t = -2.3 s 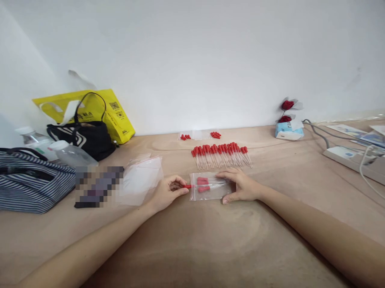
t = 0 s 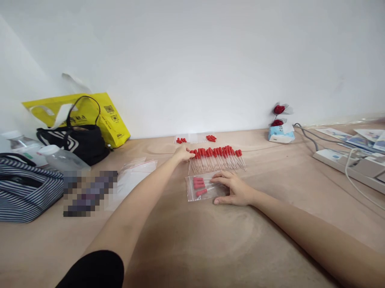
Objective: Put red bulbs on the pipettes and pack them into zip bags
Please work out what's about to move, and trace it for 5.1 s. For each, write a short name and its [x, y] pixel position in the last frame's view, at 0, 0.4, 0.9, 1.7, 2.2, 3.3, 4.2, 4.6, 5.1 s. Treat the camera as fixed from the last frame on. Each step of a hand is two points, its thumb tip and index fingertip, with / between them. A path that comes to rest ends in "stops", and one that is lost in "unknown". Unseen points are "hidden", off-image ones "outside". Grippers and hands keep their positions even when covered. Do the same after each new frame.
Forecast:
clear zip bag: [206, 186] [206, 187] [205, 187] [207, 188] [208, 189] [197, 191] [172, 162] [172, 159] [175, 162]
pipette with red bulb: [190, 161] [173, 172] [173, 183] [198, 193] [204, 193] hidden hidden hidden hidden
left hand: [197, 156]/[192, 151] [173, 163]/[168, 160] [172, 177]/[165, 175] [189, 195]/[189, 189] [195, 196]/[191, 190] [181, 189]/[181, 184] [169, 166]/[170, 161] [174, 166]/[170, 158] [176, 173]/[179, 164]

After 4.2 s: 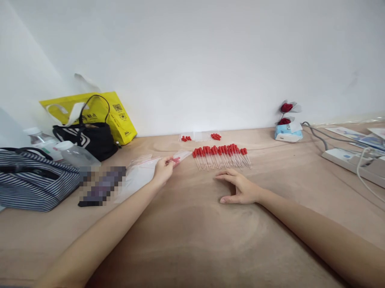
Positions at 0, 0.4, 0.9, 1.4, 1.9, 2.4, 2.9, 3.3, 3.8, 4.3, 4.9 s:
clear zip bag: hidden hidden hidden [145, 171] [148, 172] [193, 189] [192, 188] [192, 188] [193, 188] stops
left hand: [174, 162]/[175, 158] [180, 162]/[176, 155] [181, 169]/[184, 161] [169, 168]/[167, 162] [148, 174]/[148, 177] [200, 202]/[202, 198] [201, 199]/[204, 186] [200, 198]/[204, 187] [200, 199]/[204, 187] [201, 199]/[204, 184] [197, 200]/[198, 179]
right hand: [223, 205]/[214, 179] [224, 205]/[214, 180] [223, 205]/[214, 180] [224, 206]/[214, 180] [223, 205]/[214, 181] [221, 207]/[212, 185] [220, 207]/[211, 189] [219, 210]/[209, 190] [220, 209]/[212, 193] [217, 213]/[205, 196] [217, 197]/[209, 191]

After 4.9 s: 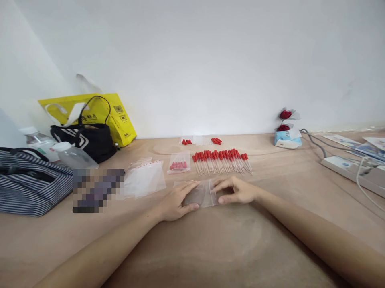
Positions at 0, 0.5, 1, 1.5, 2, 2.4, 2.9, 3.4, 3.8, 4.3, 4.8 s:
pipette with red bulb: hidden [211, 159] [215, 160] [223, 178] [203, 193] [201, 193] [201, 193] [201, 193] [201, 193] [201, 193] hidden
pipette with red bulb: hidden hidden hidden hidden hidden hidden [223, 159] [225, 157] [228, 174] [209, 182] [201, 189]
left hand: [198, 206]/[199, 183] [197, 206]/[199, 185] [197, 206]/[199, 185] [200, 204]/[201, 184] [194, 202]/[197, 182] [187, 203]/[191, 187] [187, 203]/[191, 189] [187, 203]/[191, 189] [187, 202]/[191, 187] stops
right hand: [219, 204]/[210, 197] [207, 151]/[208, 152] [218, 145]/[216, 148] [232, 164]/[233, 169] [212, 191]/[212, 192] [214, 184]/[210, 186] [215, 149]/[216, 150] [226, 142]/[225, 146] [238, 160]/[239, 162] [220, 175]/[223, 176] [213, 179]/[211, 177]

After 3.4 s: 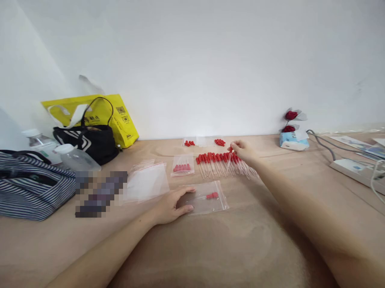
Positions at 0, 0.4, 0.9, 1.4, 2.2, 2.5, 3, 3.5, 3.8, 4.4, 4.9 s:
pipette with red bulb: [229, 158] [234, 177] [215, 185] [206, 192] hidden hidden hidden hidden hidden hidden hidden
pipette with red bulb: hidden hidden hidden hidden [212, 159] [238, 161] [234, 175] [219, 183] [212, 187] [206, 192] hidden
right hand: [230, 144]/[229, 148] [244, 162]/[244, 165] [226, 178]/[228, 179] [218, 182]/[216, 180] [210, 157]/[211, 160] [231, 169]/[234, 156] [235, 167]/[235, 167] [229, 174]/[229, 172] [217, 185]/[221, 181] [217, 182]/[217, 186] [211, 163]/[211, 157]

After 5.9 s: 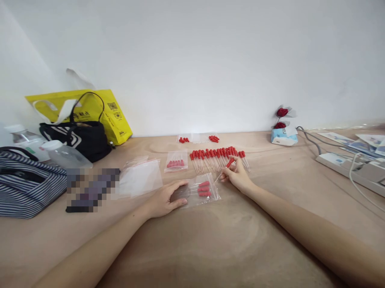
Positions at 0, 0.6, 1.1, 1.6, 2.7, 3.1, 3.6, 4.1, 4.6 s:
pipette with red bulb: [224, 171] [208, 181] [199, 184] [195, 182] hidden hidden hidden hidden hidden
pipette with red bulb: hidden hidden hidden hidden [218, 160] [215, 160] [223, 172] [228, 174] [226, 177]
right hand: [222, 167]/[228, 157] [212, 180]/[213, 176] [210, 182]/[210, 178] [210, 181]/[207, 178] [213, 157]/[217, 156] [213, 156]/[215, 158] [221, 171]/[221, 158] [227, 172]/[235, 157] [225, 172]/[229, 165]

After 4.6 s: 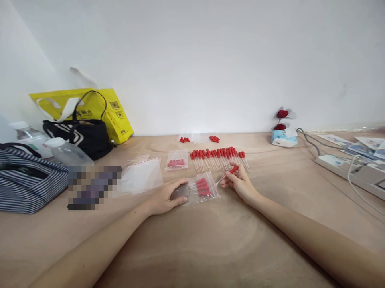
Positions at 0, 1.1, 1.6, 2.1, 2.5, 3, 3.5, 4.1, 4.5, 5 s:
clear zip bag: [197, 189] [197, 188] [198, 187] [195, 191] [176, 202] [146, 201] [163, 158] [167, 160] stops
clear zip bag: hidden hidden hidden hidden hidden hidden [137, 175] [144, 175] [191, 204] [196, 201]
pipette with red bulb: [226, 176] [200, 192] hidden hidden hidden hidden hidden hidden hidden hidden
left hand: [186, 199]/[189, 182] [187, 199]/[189, 183] [187, 194]/[189, 179] [212, 187]/[211, 184] [195, 184]/[190, 180] [153, 179]/[153, 179] [160, 165]/[162, 157] [155, 184]/[151, 187] [173, 210]/[175, 220] [200, 218]/[201, 191]
right hand: [225, 171]/[229, 164] [209, 192]/[212, 194] [215, 183]/[216, 183] [223, 174]/[223, 175] [222, 175]/[222, 177] [222, 176]/[221, 178] [222, 176]/[221, 179] [222, 177]/[220, 179] [218, 183]/[217, 184] [217, 193]/[218, 193]

